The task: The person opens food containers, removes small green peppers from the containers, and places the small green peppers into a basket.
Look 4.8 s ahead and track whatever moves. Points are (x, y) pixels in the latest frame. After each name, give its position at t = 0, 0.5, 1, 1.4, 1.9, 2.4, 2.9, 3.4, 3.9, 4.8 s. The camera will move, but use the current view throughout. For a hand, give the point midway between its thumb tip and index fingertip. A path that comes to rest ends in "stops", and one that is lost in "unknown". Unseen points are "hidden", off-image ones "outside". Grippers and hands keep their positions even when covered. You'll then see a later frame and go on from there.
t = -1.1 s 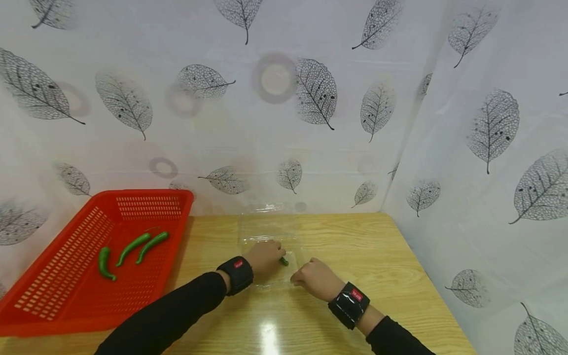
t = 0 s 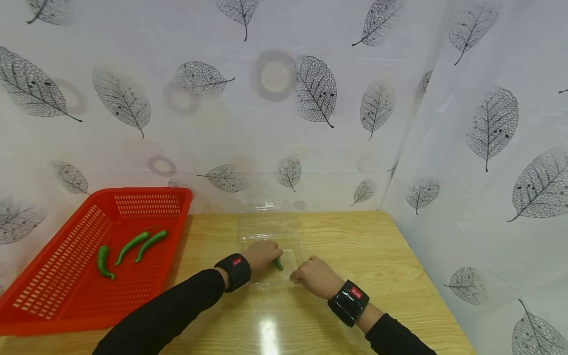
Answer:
small green pepper: (275, 260) (273, 262) (272, 261) (271, 262) (269, 261) (271, 261) (272, 257) (264, 253) (239, 249) (188, 246)
left hand: (276, 262) (274, 263) (274, 264) (272, 263) (270, 262) (271, 263) (273, 260) (263, 256) (239, 251) (191, 252)

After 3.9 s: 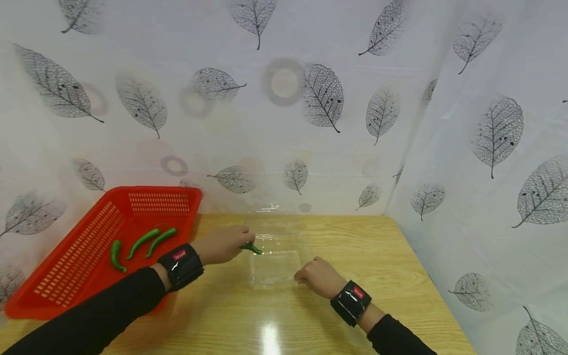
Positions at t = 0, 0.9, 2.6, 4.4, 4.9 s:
small green pepper: (247, 246) (199, 240) (149, 250) (149, 268) (148, 270)
left hand: (246, 249) (201, 248) (153, 256) (155, 271) (154, 271)

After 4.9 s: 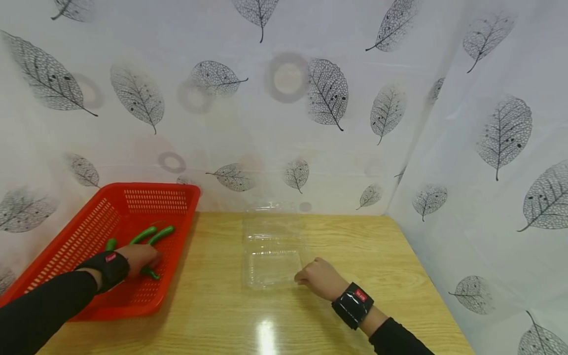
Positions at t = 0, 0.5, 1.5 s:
left hand: (151, 271) (150, 271) (134, 262)

